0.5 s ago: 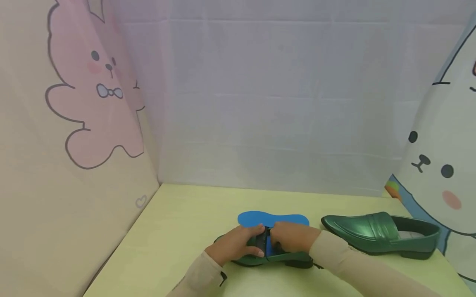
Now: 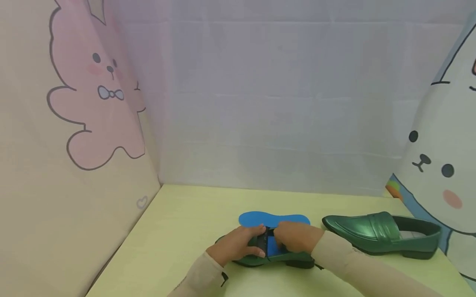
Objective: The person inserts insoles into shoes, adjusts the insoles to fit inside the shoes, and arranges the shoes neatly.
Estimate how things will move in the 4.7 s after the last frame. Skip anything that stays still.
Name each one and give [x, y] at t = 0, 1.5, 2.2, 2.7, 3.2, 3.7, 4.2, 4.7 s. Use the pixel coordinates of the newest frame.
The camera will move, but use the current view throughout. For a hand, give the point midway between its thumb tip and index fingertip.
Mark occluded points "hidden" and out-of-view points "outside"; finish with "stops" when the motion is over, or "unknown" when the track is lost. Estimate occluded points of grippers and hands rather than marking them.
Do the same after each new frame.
blue insole: [274, 247] [279, 246] [276, 248] [272, 248] [269, 247] [273, 247] [276, 246] [286, 246]
right hand: [284, 248] [293, 243] [294, 249] [285, 253] [277, 256] [287, 252] [281, 247] [285, 233]

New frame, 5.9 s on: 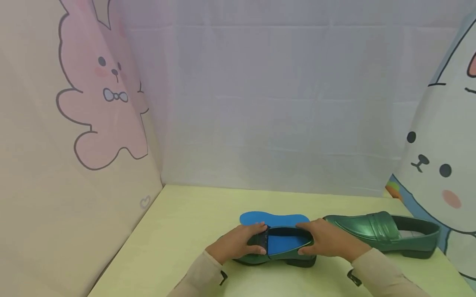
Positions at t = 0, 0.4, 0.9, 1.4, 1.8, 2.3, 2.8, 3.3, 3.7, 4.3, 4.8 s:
left hand: [266, 239] [271, 235] [283, 239] [284, 241] [279, 239] [263, 243] [263, 243] [264, 244] [264, 249] [252, 243] [235, 236]
right hand: [295, 240] [296, 239] [296, 239] [296, 239] [296, 239] [295, 239] [274, 239] [272, 241] [272, 242] [263, 245] [257, 248]

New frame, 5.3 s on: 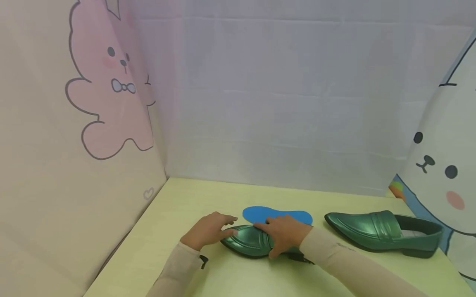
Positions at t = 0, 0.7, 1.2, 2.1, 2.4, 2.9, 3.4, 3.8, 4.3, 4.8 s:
green loafer: [266, 243] [269, 247] [284, 233] [324, 185] [339, 177] [355, 176] [359, 187] [361, 191] [361, 192] [362, 195]
right hand: [260, 241] [266, 246] [281, 231] [320, 184] [333, 176] [349, 176] [355, 186] [358, 191] [358, 192] [361, 196]

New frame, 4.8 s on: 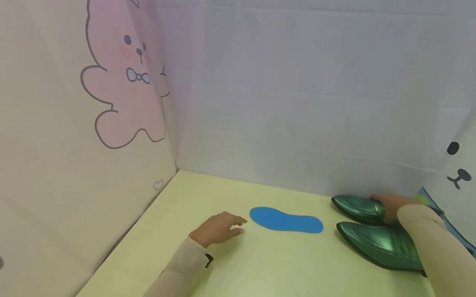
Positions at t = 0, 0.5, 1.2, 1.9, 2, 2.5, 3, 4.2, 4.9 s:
green loafer: [393, 247] [393, 247] [393, 247] [393, 247] [393, 247] [393, 247] [399, 249] [398, 249] [370, 246]
left hand: [244, 228] [244, 228] [245, 228] [244, 228] [244, 228] [250, 222] [255, 225] stops
right hand: [379, 210] [379, 212] [379, 202] [382, 208] [385, 213] [395, 237] [400, 244] [398, 245] [366, 243]

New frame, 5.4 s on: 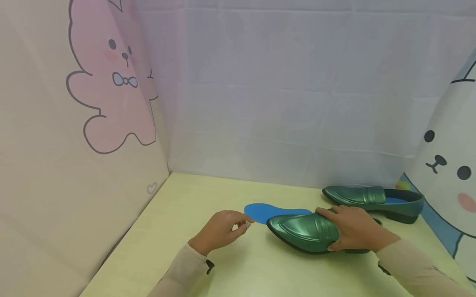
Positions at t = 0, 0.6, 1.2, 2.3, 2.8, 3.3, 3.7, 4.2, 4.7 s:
green loafer: [324, 233] [289, 234] [271, 243] [271, 240] [270, 239] [271, 239] stops
left hand: [251, 224] [254, 225] [249, 226] [261, 231] [257, 236] [257, 235] [278, 229] [284, 227] [280, 224]
right hand: [321, 230] [287, 232] [268, 239] [280, 232] [301, 236] stops

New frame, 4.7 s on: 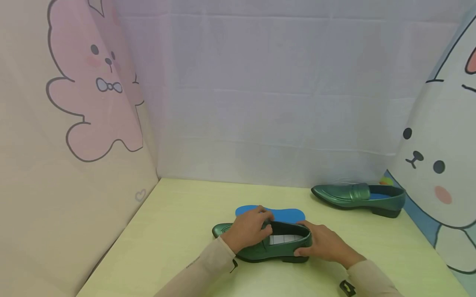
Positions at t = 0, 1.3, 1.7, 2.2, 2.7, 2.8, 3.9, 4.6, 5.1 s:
left hand: [272, 225] [264, 227] [267, 229] [264, 228] stops
right hand: [294, 237] [294, 237] [294, 237] [296, 235] [296, 236] [296, 236] [296, 220] [281, 200] [273, 202]

